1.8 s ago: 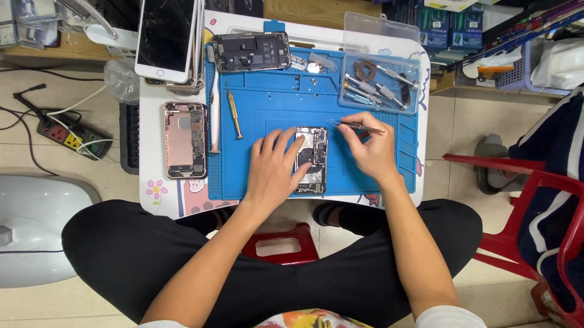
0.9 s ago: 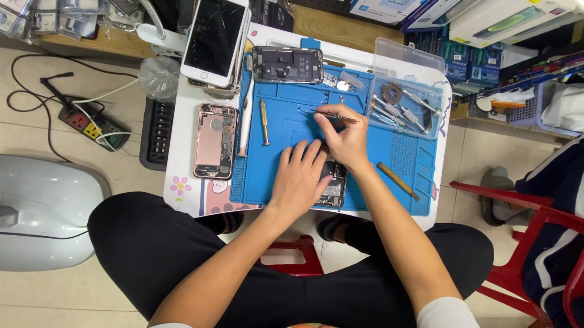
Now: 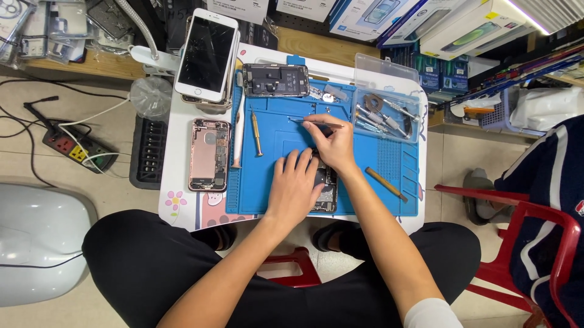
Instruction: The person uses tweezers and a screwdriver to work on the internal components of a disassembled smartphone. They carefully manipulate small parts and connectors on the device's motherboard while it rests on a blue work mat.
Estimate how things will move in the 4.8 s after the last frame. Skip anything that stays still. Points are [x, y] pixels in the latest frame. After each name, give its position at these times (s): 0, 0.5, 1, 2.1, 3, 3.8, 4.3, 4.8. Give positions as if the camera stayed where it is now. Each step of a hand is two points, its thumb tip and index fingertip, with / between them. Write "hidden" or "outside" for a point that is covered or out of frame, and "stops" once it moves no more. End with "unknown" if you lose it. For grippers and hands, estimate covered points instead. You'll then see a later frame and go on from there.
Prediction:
opened black smartphone chassis: [324, 182] [325, 181] [327, 180] [324, 180] [325, 181] [329, 172] [321, 171] [317, 175]
curved metal tweezers: [318, 124] [363, 169] [354, 171] [352, 152] [347, 171] [357, 166] [350, 169] [345, 171]
left hand: [322, 185]/[315, 161] [322, 186]/[317, 159] [320, 167]/[314, 149] [322, 208]/[325, 184] [318, 218]/[322, 180] [322, 191]/[328, 165] [320, 186]/[312, 151] [341, 193]/[309, 151]
right hand: [306, 122]/[304, 119] [345, 160]/[344, 160] [336, 160]/[336, 161] [340, 148]/[340, 145] [338, 161]/[336, 159] [348, 156]/[339, 155] [340, 162]/[331, 159] [339, 165]/[328, 159]

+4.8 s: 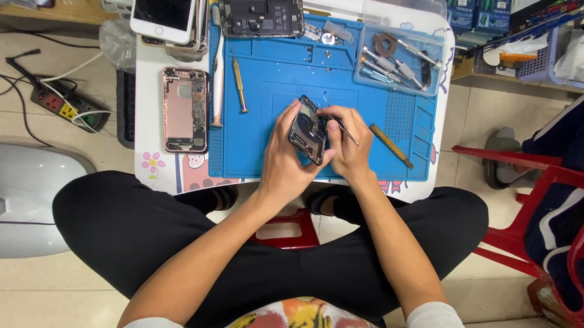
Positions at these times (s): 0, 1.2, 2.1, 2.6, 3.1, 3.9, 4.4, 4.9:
opened black smartphone chassis: [308, 131] [313, 209] [286, 130] [285, 127] [292, 137] [289, 127] [301, 129] [300, 129]
curved metal tweezers: [342, 127] [356, 153] [324, 83] [306, 70] [306, 71] [360, 127] [350, 140] [340, 149]
left hand: [335, 153]/[298, 102] [348, 223]/[325, 152] [300, 147]/[283, 103] [298, 145]/[281, 89] [310, 145]/[296, 98] [320, 133]/[322, 122] [334, 145]/[333, 143] [331, 147]/[329, 148]
right hand: [334, 119]/[323, 113] [320, 157]/[337, 148] [305, 76]/[305, 74] [292, 62]/[289, 63] [290, 63]/[287, 64] [361, 119]/[350, 126] [351, 131]/[340, 140] [345, 138]/[331, 143]

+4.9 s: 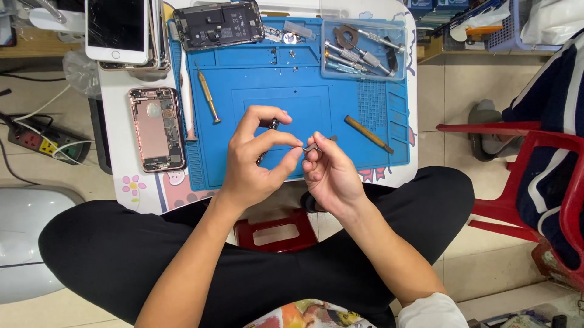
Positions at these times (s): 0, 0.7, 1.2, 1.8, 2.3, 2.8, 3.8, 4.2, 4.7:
opened black smartphone chassis: [267, 132] [265, 134] [265, 136] [265, 137] [264, 136] [266, 138] [274, 120] [272, 119] [265, 119]
curved metal tweezers: [316, 146] [338, 181] [336, 179] [334, 178] [341, 165] [342, 154] [318, 141] [319, 139] [323, 143]
left hand: [301, 145]/[298, 147] [294, 141]/[294, 141] [295, 144]/[295, 142] [296, 143]/[294, 143] [297, 141]/[296, 138] [288, 137]/[282, 108] [276, 132]/[277, 124] [284, 129]/[276, 135] [280, 129]/[275, 125]
right hand: [319, 134]/[306, 141] [320, 163]/[314, 170] [318, 158]/[309, 167] [317, 158]/[308, 167] [313, 154]/[314, 155] [313, 146]/[317, 144] [302, 135]/[301, 136] [305, 135]/[303, 135] [309, 141]/[305, 140]

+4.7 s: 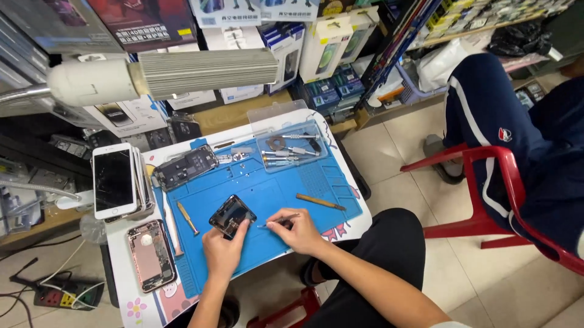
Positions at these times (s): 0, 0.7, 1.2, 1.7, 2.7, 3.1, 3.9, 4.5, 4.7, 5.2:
opened black smartphone chassis: [232, 217] [226, 218] [234, 214] [244, 212] [246, 214] [245, 214] [244, 213] [238, 204] stops
curved metal tweezers: [279, 221] [283, 218] [280, 218] [280, 220] [288, 215] [288, 214] [283, 214] [280, 213] [279, 216] [283, 213]
left hand: [245, 221]/[242, 219] [244, 221]/[236, 221] [248, 220]/[241, 211] [250, 215]/[249, 215] [249, 214]/[248, 219] [244, 216]/[246, 216] [250, 215]/[251, 209] [246, 216]/[247, 213] [247, 217]/[245, 218] [247, 214]/[244, 221]

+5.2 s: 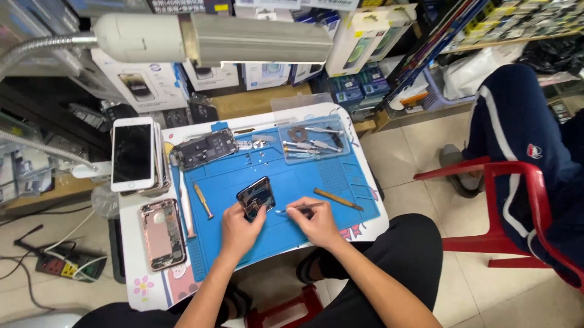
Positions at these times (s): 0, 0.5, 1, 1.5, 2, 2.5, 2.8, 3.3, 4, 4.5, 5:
opened black smartphone chassis: [256, 198] [242, 196] [247, 197] [248, 198] [253, 198] [256, 197] stops
left hand: [264, 206]/[260, 212] [250, 203]/[250, 202] [253, 206]/[253, 206] [252, 204]/[253, 204] [256, 206]/[258, 203] stops
right hand: [287, 208]/[286, 208] [287, 204]/[286, 203] [286, 209]/[285, 209] [285, 207]/[284, 206] [283, 205]/[282, 205] [277, 203]/[277, 203] stops

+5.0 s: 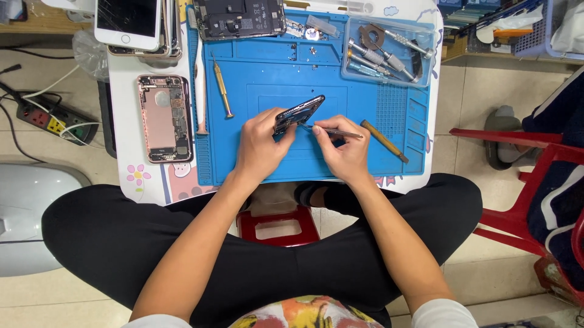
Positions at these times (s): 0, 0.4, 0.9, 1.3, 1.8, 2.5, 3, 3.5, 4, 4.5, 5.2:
opened black smartphone chassis: [298, 115] [298, 116] [300, 117] [302, 115] [312, 104] [307, 106] [300, 112] [297, 103] [302, 103] stops
curved metal tweezers: [334, 131] [413, 133] [406, 123] [400, 127] stops
gold precision screwdriver: [222, 88] [222, 88] [222, 88] [222, 88] [231, 77] [214, 68] [345, 178] [382, 109] [340, 117] [327, 112] [320, 112]
left hand: [293, 122]/[297, 121] [292, 124]/[297, 120] [293, 128]/[295, 121] [290, 126]/[294, 124] [289, 122]/[277, 111] [302, 123]/[286, 123] [300, 125]/[299, 128] [297, 120]/[290, 129] stops
right hand: [316, 125]/[315, 127] [392, 113]/[391, 113] [403, 138]/[397, 122] [295, 157]/[273, 152] [248, 93]/[251, 95] [231, 100]/[239, 105] [354, 171]/[358, 169] [386, 101]/[392, 84] [340, 108]/[354, 103] [328, 106]/[339, 104] [321, 108]/[331, 107]

